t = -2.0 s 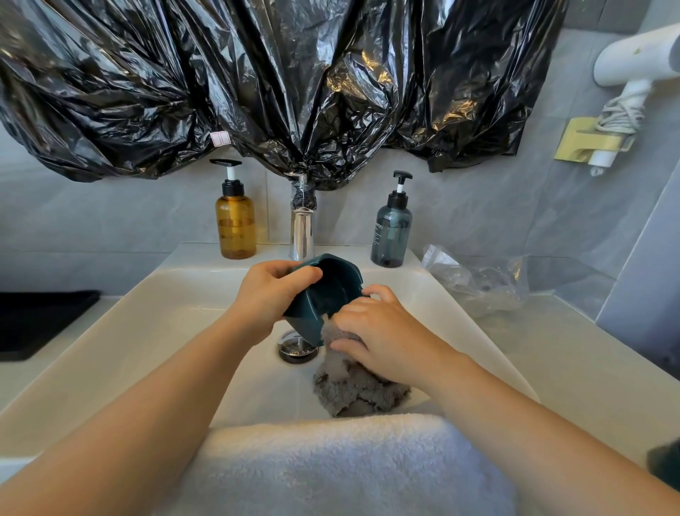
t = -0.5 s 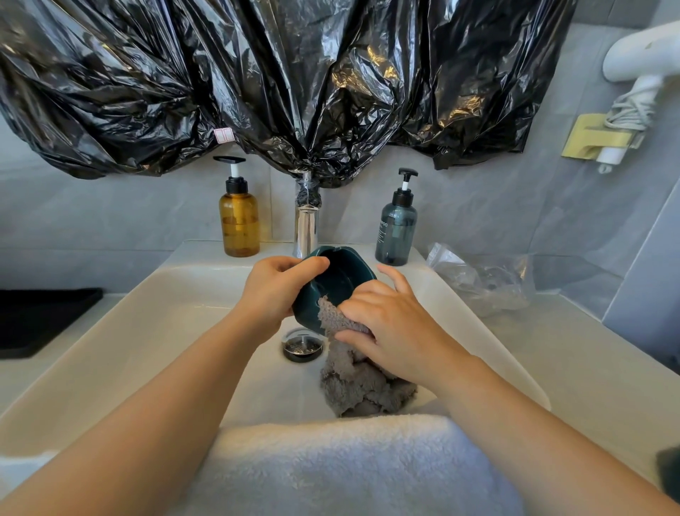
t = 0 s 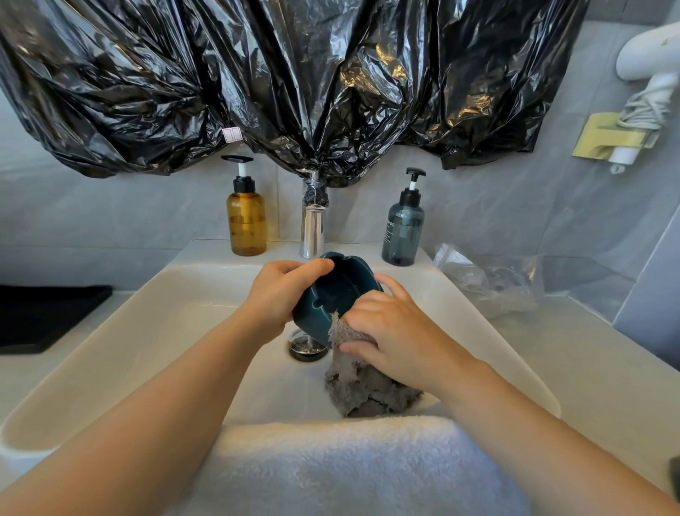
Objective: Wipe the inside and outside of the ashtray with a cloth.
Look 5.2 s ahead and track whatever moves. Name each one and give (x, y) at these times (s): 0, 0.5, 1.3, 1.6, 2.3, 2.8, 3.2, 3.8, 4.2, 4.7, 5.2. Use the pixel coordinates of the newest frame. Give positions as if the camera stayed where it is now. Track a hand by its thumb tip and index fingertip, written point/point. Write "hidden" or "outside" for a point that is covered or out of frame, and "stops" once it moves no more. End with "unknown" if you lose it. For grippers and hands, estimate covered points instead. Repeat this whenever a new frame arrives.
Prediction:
dark teal ceramic ashtray: (334, 294) (345, 285) (337, 292) (341, 288) (331, 295) (335, 304) (334, 311) (335, 307) (330, 303) (335, 306) (336, 303)
gray cleaning cloth: (365, 379) (363, 372) (367, 379) (362, 375) (379, 361) (386, 350) (385, 352) (383, 353) (373, 350) (383, 378) (386, 384)
left hand: (330, 263)/(327, 277) (331, 270)/(328, 264) (335, 268)/(331, 268) (335, 266)/(332, 272) (323, 258)/(320, 271) (330, 260)/(325, 275) (337, 267)/(333, 280) (334, 262)/(336, 278) (324, 260)/(330, 276) (331, 268)/(345, 279) (332, 268)/(345, 278)
right hand: (337, 342)/(353, 343) (334, 329)/(356, 335) (347, 343)/(356, 342) (331, 335)/(351, 338) (377, 305)/(364, 304) (388, 275)/(391, 277) (366, 292)/(368, 272) (361, 289)/(351, 278) (361, 302)/(352, 269) (326, 344)/(327, 281) (325, 340)/(319, 331)

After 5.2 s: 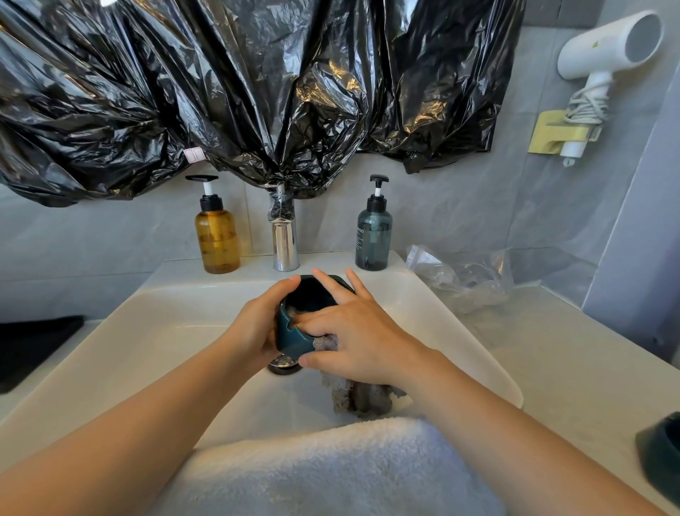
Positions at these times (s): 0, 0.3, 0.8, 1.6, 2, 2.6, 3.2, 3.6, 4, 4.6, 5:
dark teal ceramic ashtray: (308, 314) (313, 308) (308, 316) (309, 311) (312, 309) (310, 307) (301, 298) (320, 298) (328, 300) (347, 317) (316, 305)
gray cleaning cloth: (359, 389) (361, 380) (352, 383) (353, 378) (352, 382) (344, 379) (383, 363) (371, 367) (375, 367) (383, 372) (381, 360)
left hand: (301, 279)/(316, 287) (298, 273)/(310, 283) (301, 278)/(309, 289) (300, 275)/(304, 287) (296, 273)/(302, 285) (302, 272)/(307, 286) (274, 265)/(279, 273) (292, 266)/(305, 270) (298, 265)/(314, 270) (339, 331)/(328, 338) (308, 274)/(315, 299)
right hand: (296, 352)/(290, 343) (304, 345)/(328, 343) (304, 349)/(297, 313) (304, 356)/(316, 343) (309, 348)/(321, 345) (299, 350)/(331, 319) (371, 292)/(390, 311) (349, 282)/(338, 304) (350, 287)/(342, 303) (359, 292)/(351, 309) (377, 293)/(363, 306)

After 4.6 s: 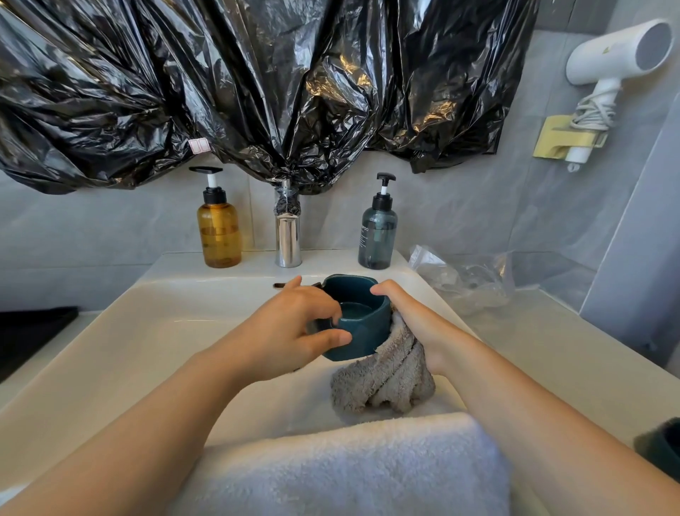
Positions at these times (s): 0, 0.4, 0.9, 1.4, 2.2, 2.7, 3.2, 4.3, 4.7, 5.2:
dark teal ceramic ashtray: (354, 316) (323, 303) (327, 310) (326, 330) (327, 328) (330, 336) (335, 330) (334, 320) (330, 329) (333, 323)
gray cleaning cloth: (388, 372) (385, 360) (384, 353) (383, 363) (379, 364) (379, 368) (384, 365) (383, 360) (377, 362) (377, 358)
left hand: (347, 330)/(336, 336) (317, 271)/(323, 297) (324, 310)/(333, 300) (322, 303)/(330, 303) (330, 318)/(335, 302) (337, 324)/(339, 315) (334, 319)/(341, 308) (329, 308)/(334, 313) stops
right hand: (366, 291)/(356, 308) (383, 292)/(367, 305) (372, 275)/(366, 261) (366, 283)/(358, 281) (346, 295)/(338, 288) (343, 296)/(337, 292) (362, 288)/(357, 284) (366, 279)/(355, 276) (351, 285)/(340, 278) (356, 279)/(346, 268)

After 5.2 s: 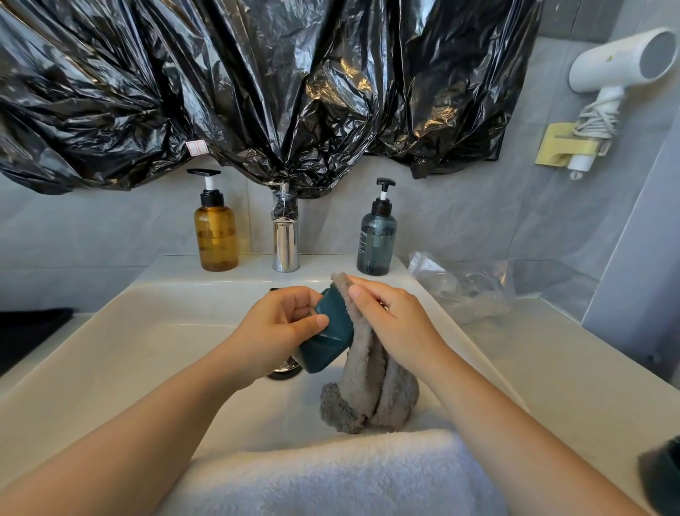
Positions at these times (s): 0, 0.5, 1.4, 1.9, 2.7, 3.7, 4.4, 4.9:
dark teal ceramic ashtray: (327, 331) (331, 346) (338, 329) (339, 330) (325, 345) (333, 333) (329, 339) (325, 345)
left hand: (323, 317)/(332, 317) (337, 310)/(345, 317) (331, 324)/(345, 320) (331, 324)/(345, 321) (332, 302)/(341, 315) (325, 316)/(342, 319) (325, 316)/(335, 315) (331, 326)/(337, 320)
right hand: (351, 286)/(342, 274) (350, 299)/(332, 282) (369, 286)/(356, 306) (370, 284)/(354, 297) (350, 300)/(334, 287) (365, 288)/(350, 291) (359, 294)/(345, 288) (348, 296)/(332, 290)

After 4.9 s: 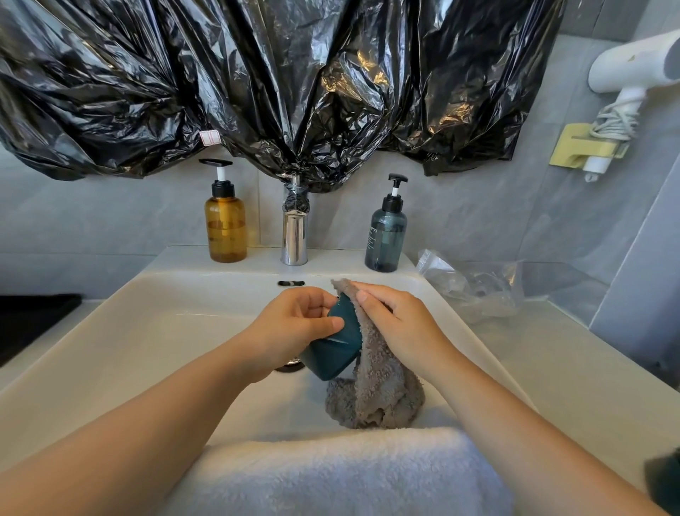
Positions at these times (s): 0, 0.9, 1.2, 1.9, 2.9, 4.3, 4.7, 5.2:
dark teal ceramic ashtray: (335, 338) (344, 328) (340, 330) (346, 329) (347, 322) (341, 329) (350, 321) (353, 325)
left hand: (341, 320)/(348, 314) (341, 304)/(350, 315) (342, 308)/(352, 313) (354, 314)/(362, 316) (343, 311)/(353, 313) (344, 321)/(351, 323) (340, 320)/(352, 321) (350, 321)/(363, 320)
right hand: (359, 290)/(343, 284) (387, 294)/(372, 309) (368, 289)/(352, 279) (379, 285)/(362, 277) (383, 288)/(368, 284) (369, 296)/(360, 278) (384, 290)/(369, 277) (379, 281)/(363, 275)

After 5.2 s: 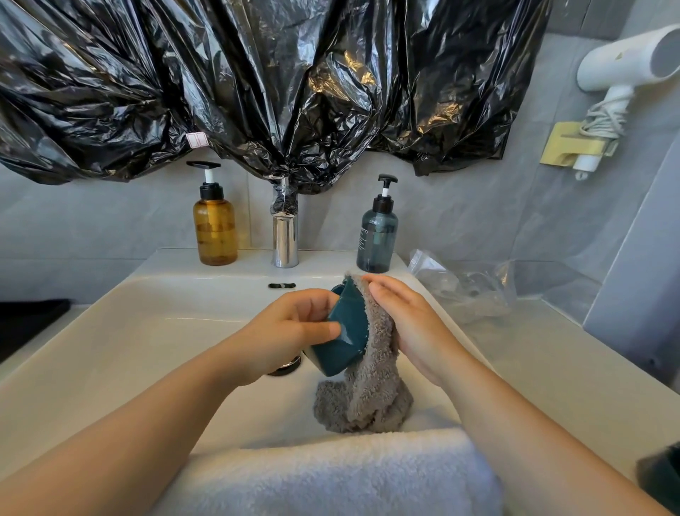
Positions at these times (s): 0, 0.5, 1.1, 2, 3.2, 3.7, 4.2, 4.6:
dark teal ceramic ashtray: (340, 328) (334, 333) (335, 335) (316, 325) (315, 318) (321, 317) (323, 302) (312, 289)
gray cleaning cloth: (372, 370) (373, 375) (375, 373) (377, 366) (358, 363) (364, 363) (369, 364) (374, 364)
left hand: (337, 324)/(350, 322) (323, 313)/(339, 319) (326, 315)/(341, 320) (303, 296)/(307, 299) (317, 281)/(327, 293) (324, 285)/(337, 296) (306, 275)/(330, 273) (295, 260)/(314, 255)
right hand: (367, 283)/(350, 277) (367, 299)/(355, 292) (362, 287)/(344, 275) (382, 283)/(371, 285) (342, 287)/(342, 270) (359, 273)/(357, 262) (370, 287)/(361, 281) (381, 290)/(382, 287)

